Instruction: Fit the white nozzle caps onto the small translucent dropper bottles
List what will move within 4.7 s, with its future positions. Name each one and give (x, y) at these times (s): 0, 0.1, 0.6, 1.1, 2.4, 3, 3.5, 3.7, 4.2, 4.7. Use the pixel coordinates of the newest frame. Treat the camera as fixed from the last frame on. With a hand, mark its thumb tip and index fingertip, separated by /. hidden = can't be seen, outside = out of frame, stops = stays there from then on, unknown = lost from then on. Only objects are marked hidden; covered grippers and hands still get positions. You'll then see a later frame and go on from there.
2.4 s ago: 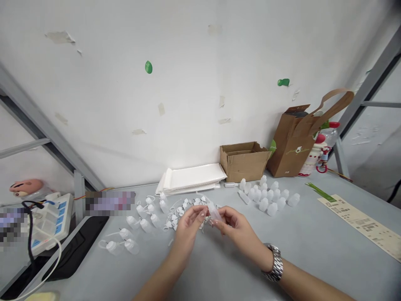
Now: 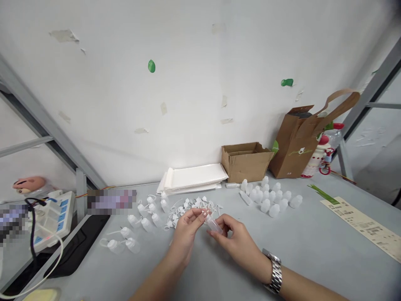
translucent dropper bottle: (213, 226) (213, 224) (216, 221) (220, 222) (216, 219) stops
right hand: (210, 232)/(216, 234) (209, 230)/(216, 232) (216, 211)/(213, 225) (218, 212)/(216, 229) (216, 213)/(216, 218) (217, 210)/(215, 228) (216, 211)/(219, 225) (215, 211)/(218, 227) (214, 214)/(216, 230) (213, 220)/(217, 224)

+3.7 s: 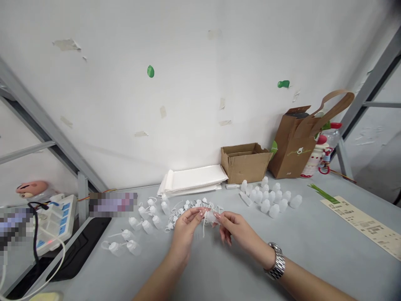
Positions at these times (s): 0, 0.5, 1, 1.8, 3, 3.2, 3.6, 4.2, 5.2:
left hand: (204, 210)/(206, 210) (205, 212)/(205, 212) (202, 212)/(202, 214) (205, 211)/(204, 213) (211, 215)/(210, 212) (209, 215)/(208, 215) (214, 217)/(214, 207) (205, 211)/(209, 210) (206, 212)/(209, 213)
right hand: (215, 213)/(218, 228) (214, 215)/(216, 231) (212, 221)/(217, 225) (213, 219)/(217, 229) (217, 211)/(219, 223) (217, 211)/(220, 223) (218, 213)/(219, 220) (216, 216)/(217, 227) (211, 221)/(215, 228)

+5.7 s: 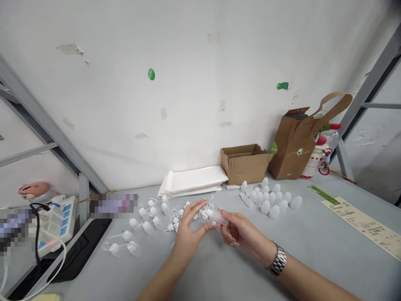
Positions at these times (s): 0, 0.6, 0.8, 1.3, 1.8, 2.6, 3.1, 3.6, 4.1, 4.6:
translucent dropper bottle: (219, 217) (219, 216) (218, 217) (221, 217) (223, 215) (222, 214) (213, 224) (215, 216) stops
white nozzle cap: (209, 213) (209, 211) (210, 212) (212, 212) (214, 209) (213, 208) (204, 223) (207, 215) stops
left hand: (213, 221)/(208, 202) (209, 216)/(213, 223) (209, 216)/(213, 223) (212, 220)/(216, 222) (211, 219)/(215, 221) (211, 221)/(218, 232) (192, 206)/(196, 205) (193, 203)/(205, 207) (197, 207)/(209, 210) (197, 208)/(209, 208)
right hand: (219, 209)/(220, 231) (220, 208)/(221, 230) (219, 209)/(220, 230) (220, 210)/(226, 226) (221, 209)/(229, 225) (221, 205)/(225, 222) (215, 216)/(220, 229) (219, 211)/(223, 224) stops

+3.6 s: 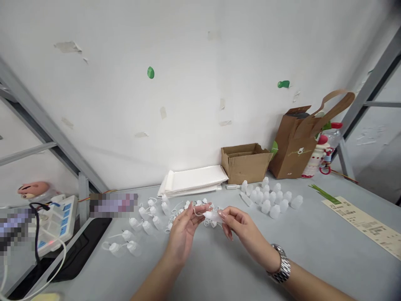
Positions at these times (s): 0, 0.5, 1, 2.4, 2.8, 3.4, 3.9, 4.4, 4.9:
left hand: (193, 203)/(205, 207) (197, 207)/(209, 210) (197, 208)/(209, 208) (206, 211)/(214, 216) (205, 210)/(213, 216) (203, 210)/(205, 218) (203, 212)/(207, 222) stops

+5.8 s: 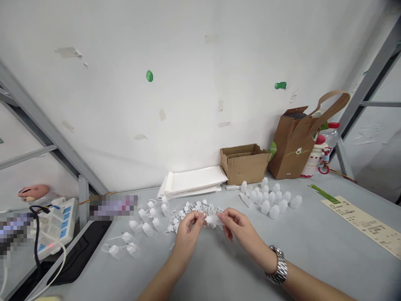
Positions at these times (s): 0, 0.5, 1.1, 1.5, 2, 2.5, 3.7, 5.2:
translucent dropper bottle: (216, 220) (215, 220) (215, 220) (215, 220) (211, 223) (155, 242) (151, 244) (150, 244)
white nozzle cap: (209, 220) (209, 220) (208, 220) (208, 220) (202, 221) (147, 241) hidden (147, 240)
left hand: (205, 213)/(206, 226) (205, 213)/(205, 225) (205, 213)/(205, 226) (204, 213)/(204, 225) (196, 215)/(198, 229) (147, 241)/(145, 247) (146, 234)/(142, 236) (209, 228)/(214, 219)
right hand: (217, 211)/(225, 226) (218, 212)/(224, 227) (217, 212)/(224, 227) (217, 212)/(224, 227) (217, 214)/(216, 222) (217, 215)/(213, 219) (216, 217)/(212, 220) (244, 207)/(239, 207)

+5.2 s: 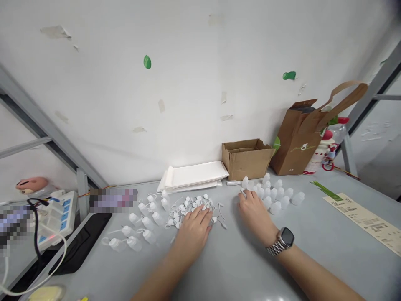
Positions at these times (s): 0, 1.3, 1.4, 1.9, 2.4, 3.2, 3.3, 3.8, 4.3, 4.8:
translucent dropper bottle: hidden hidden (235, 201) (224, 205) (212, 215) (211, 215) (211, 215) (212, 218) (213, 221) (213, 223)
white nozzle cap: hidden hidden hidden (196, 206) (200, 210) (197, 205) (196, 204) (203, 208) (203, 211) (205, 214)
left hand: (209, 223)/(214, 214) (203, 219)/(205, 222) (203, 217)/(205, 220) (195, 204)/(196, 208) (201, 207)/(200, 214) (199, 207)/(196, 203) (200, 207)/(195, 199) (202, 209)/(204, 205) (201, 209)/(200, 202) (203, 211)/(206, 209)

